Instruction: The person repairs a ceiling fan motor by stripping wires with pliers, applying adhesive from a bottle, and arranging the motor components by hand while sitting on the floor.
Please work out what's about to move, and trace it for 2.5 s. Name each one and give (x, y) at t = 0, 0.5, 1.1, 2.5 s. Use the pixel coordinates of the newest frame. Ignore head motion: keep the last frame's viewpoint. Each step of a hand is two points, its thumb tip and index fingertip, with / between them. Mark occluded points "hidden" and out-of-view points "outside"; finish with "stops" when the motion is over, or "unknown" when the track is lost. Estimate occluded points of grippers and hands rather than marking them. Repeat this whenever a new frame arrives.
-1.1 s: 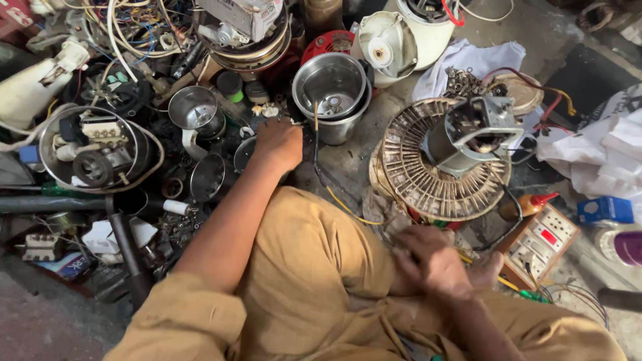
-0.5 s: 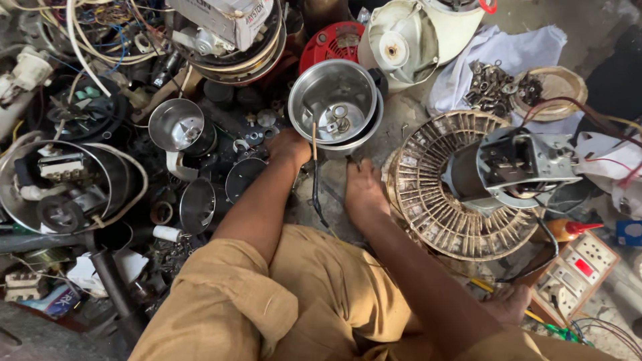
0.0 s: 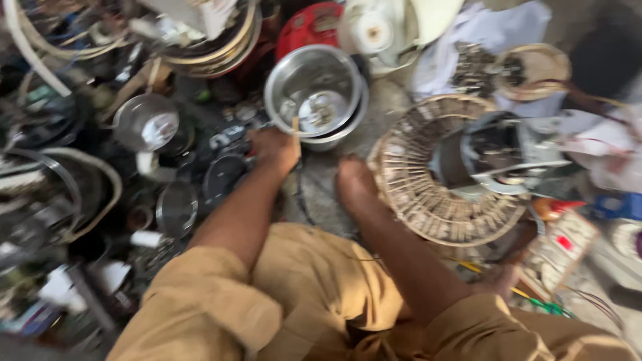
small metal bolt: hidden hidden (432, 213) (424, 177)
left hand: (290, 134)/(286, 137) (278, 148)/(279, 139) (429, 213)/(438, 202) (432, 181)/(430, 172)
right hand: (342, 167)/(343, 165) (457, 227)/(464, 219) (535, 251)/(540, 242) (534, 176)/(544, 179)

